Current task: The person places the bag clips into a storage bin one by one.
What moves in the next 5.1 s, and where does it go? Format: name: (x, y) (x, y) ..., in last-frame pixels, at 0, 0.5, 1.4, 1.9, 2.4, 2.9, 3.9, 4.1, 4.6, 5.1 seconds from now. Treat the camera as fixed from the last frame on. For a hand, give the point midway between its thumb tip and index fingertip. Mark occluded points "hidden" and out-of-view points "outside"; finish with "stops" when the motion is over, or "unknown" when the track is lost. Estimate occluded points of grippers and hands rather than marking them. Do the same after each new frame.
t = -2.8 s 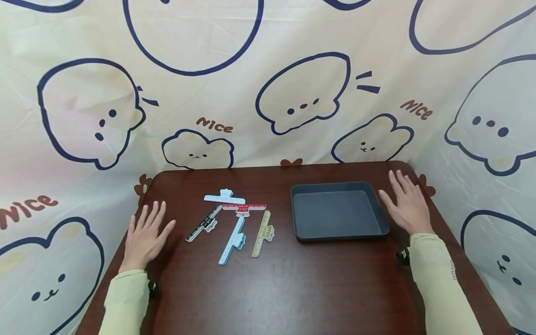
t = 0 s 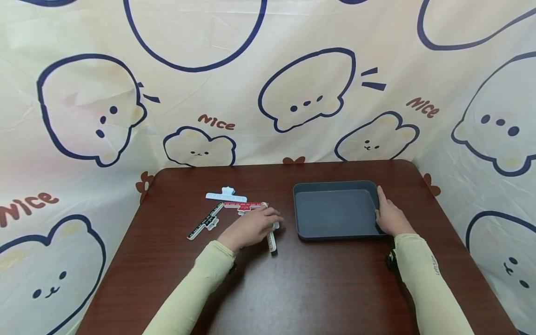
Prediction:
yellow bag clip: (271, 231) (279, 226) (278, 217) (277, 212) (277, 210) (275, 208) (288, 204) (293, 203) (311, 201) (324, 198)
dark gray storage tray: (339, 210) (339, 210) (339, 210) (339, 211) (338, 211) (335, 212) (331, 213) stops
left hand: (273, 226) (272, 224) (269, 215) (265, 208) (266, 206) (266, 203) (277, 200) (282, 199) (300, 197) (312, 195)
right hand: (372, 198) (372, 198) (372, 198) (371, 198) (371, 199) (367, 200) (364, 201) (363, 201) (361, 199) (361, 197)

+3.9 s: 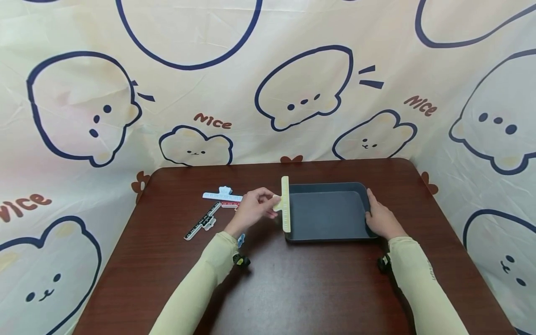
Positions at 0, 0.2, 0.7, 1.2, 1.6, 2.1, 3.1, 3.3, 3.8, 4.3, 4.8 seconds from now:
yellow bag clip: (286, 204) (291, 203) (309, 201) (322, 198) (329, 198) (334, 200) (343, 203) (346, 204) (346, 204) (349, 207) (348, 208)
left hand: (275, 199) (280, 198) (297, 197) (310, 195) (317, 196) (322, 197) (331, 201) (334, 202) stops

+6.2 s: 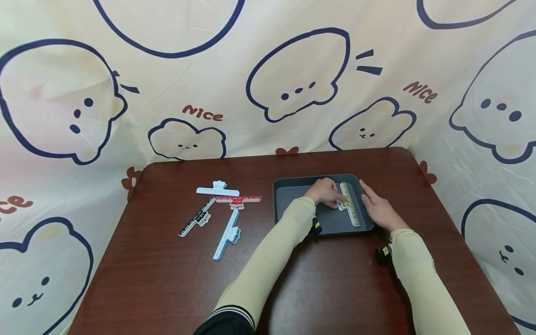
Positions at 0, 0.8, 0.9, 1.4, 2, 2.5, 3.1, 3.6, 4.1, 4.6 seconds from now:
pale blue bag clip: (218, 191) (218, 191) (218, 191) (218, 191) (218, 191) (218, 191) (221, 191) (220, 192) (223, 188) (226, 184)
left hand: (337, 199) (334, 195) (331, 191) (307, 175) (251, 175) (223, 183) (215, 185) (213, 186) (213, 185) (217, 182)

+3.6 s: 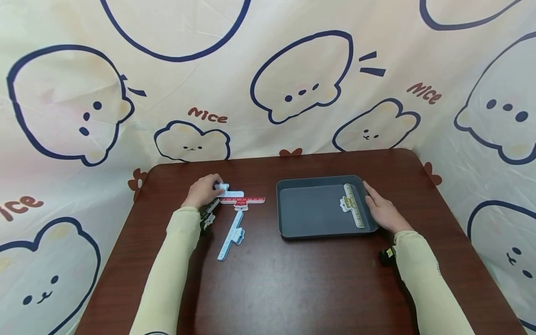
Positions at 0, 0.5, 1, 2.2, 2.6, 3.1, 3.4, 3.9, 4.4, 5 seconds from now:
pale blue bag clip: (224, 193) (227, 188) (230, 184) (250, 185) (256, 187) (264, 189) (264, 191) (271, 191) (281, 192) (298, 191)
left hand: (218, 187) (217, 186) (221, 183) (237, 183) (241, 186) (247, 188) (248, 190) (254, 193) (265, 192) (282, 192)

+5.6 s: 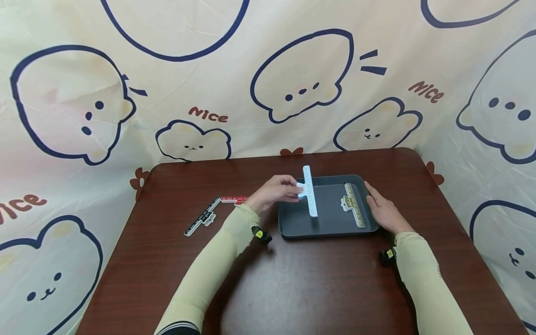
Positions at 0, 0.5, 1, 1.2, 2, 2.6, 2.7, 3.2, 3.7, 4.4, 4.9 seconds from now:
pale blue bag clip: (309, 191) (318, 193) (325, 195) (329, 195) (333, 199) (337, 203) stops
left hand: (296, 190) (305, 192) (312, 194) (315, 194) (321, 197) (325, 202) stops

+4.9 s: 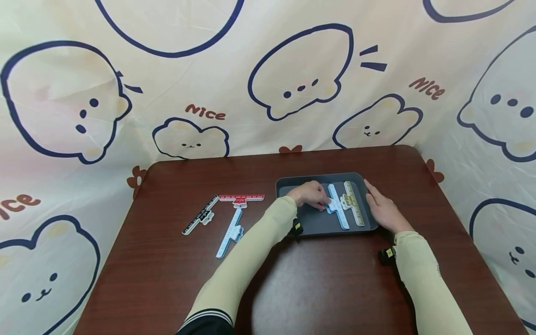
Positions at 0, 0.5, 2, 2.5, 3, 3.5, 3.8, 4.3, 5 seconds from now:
red bag clip: (241, 199) (241, 199) (243, 198) (244, 196) (245, 191) (252, 192) (257, 193) (263, 195) (273, 193)
left hand: (323, 203) (320, 193) (240, 200) (238, 198) (238, 192) (242, 195) (246, 196) (253, 196) (263, 195)

